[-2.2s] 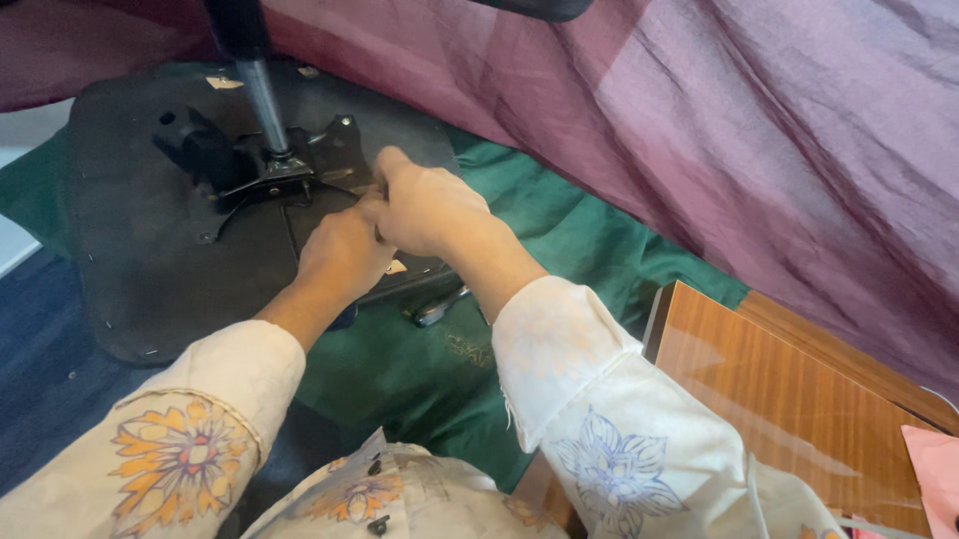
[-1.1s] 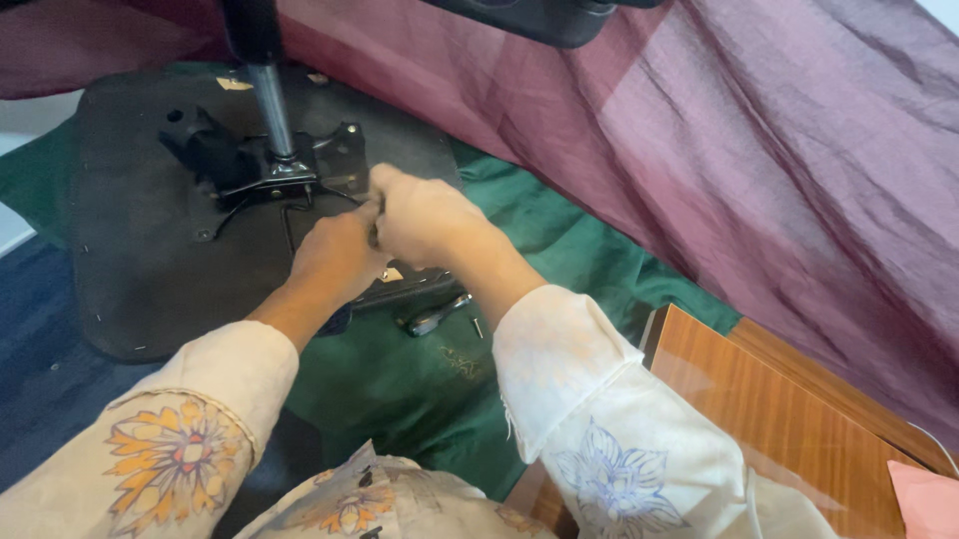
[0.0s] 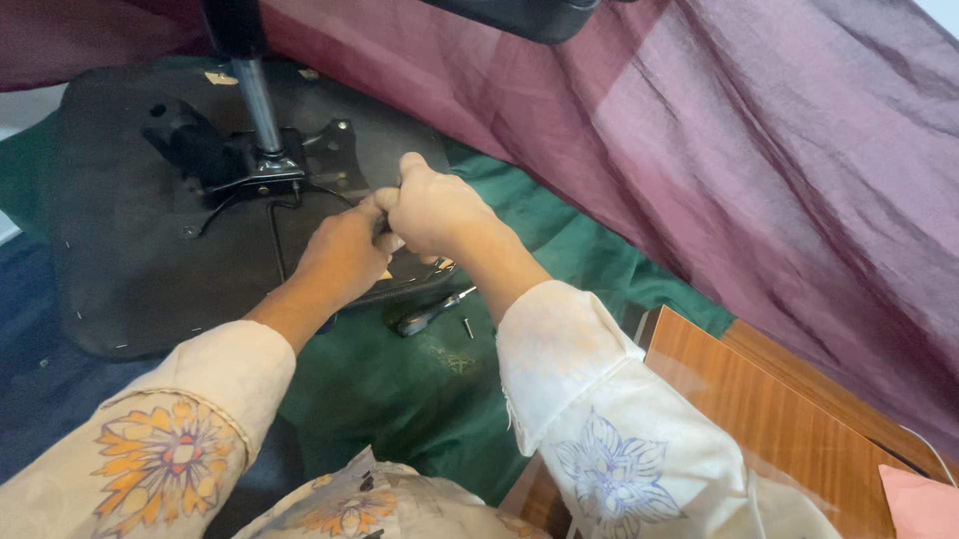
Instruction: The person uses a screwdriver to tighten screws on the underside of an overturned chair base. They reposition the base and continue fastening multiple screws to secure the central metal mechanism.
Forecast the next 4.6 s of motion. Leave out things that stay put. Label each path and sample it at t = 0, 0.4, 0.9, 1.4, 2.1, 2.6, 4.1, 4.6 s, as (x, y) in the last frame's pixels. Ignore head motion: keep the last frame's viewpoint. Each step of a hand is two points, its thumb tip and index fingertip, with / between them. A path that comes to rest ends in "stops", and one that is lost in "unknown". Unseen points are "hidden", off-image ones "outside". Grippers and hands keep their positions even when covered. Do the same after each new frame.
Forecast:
left hand: (397, 241)/(396, 216) (400, 242)/(389, 227) (400, 242)/(387, 224) (402, 242)/(382, 202) (402, 242)/(384, 221) stops
right hand: (379, 198)/(411, 196) (369, 201)/(400, 197) (374, 219)/(381, 203) (378, 239)/(370, 207) (380, 202)/(395, 192) (374, 211)/(392, 194) (371, 225)/(396, 191) (369, 213)/(393, 198)

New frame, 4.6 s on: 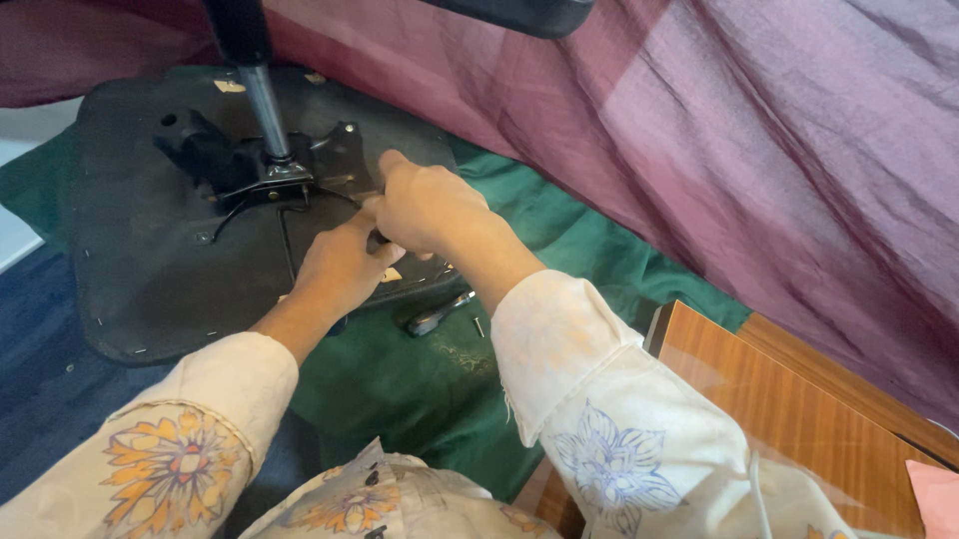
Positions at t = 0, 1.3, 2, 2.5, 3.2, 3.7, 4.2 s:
left hand: (401, 248)/(388, 216) (389, 246)/(387, 212) (371, 287)/(373, 286) (369, 285)/(365, 272) (385, 234)/(374, 215) (392, 239)/(375, 214) (396, 253)/(384, 224)
right hand: (373, 210)/(397, 195) (383, 209)/(401, 184) (394, 205)/(397, 174) (357, 209)/(368, 195) (361, 221)/(362, 194) (369, 237)/(360, 202) (378, 238)/(378, 208)

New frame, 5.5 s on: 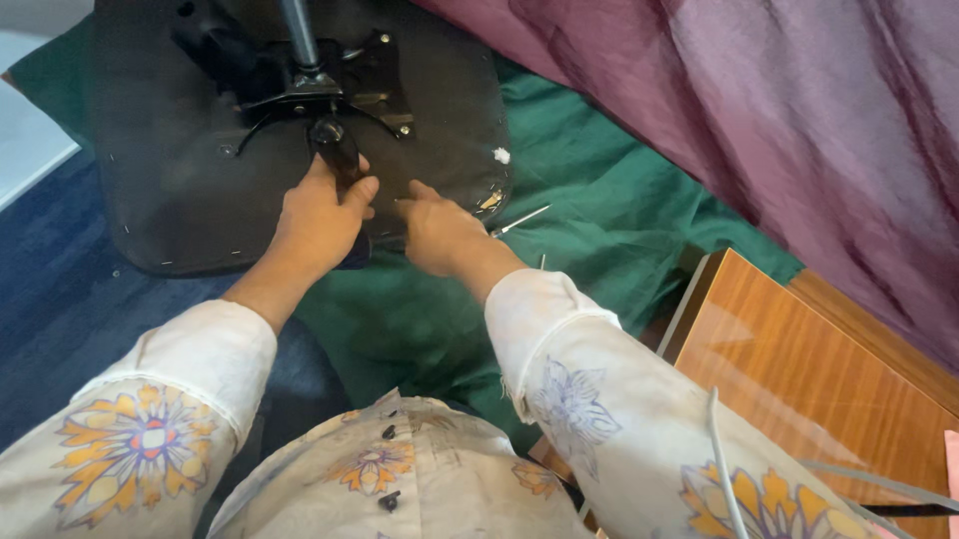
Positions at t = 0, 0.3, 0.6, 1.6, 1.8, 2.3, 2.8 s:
black-handled screwdriver: (340, 157) (327, 154) (329, 153) (323, 159) (324, 161) (333, 166) (349, 178)
right hand: (413, 233)/(396, 204) (424, 253)/(402, 221) (419, 250)/(405, 215) (421, 251)/(410, 219) (438, 240)/(426, 218) (448, 239)/(452, 234) (510, 251)/(505, 243)

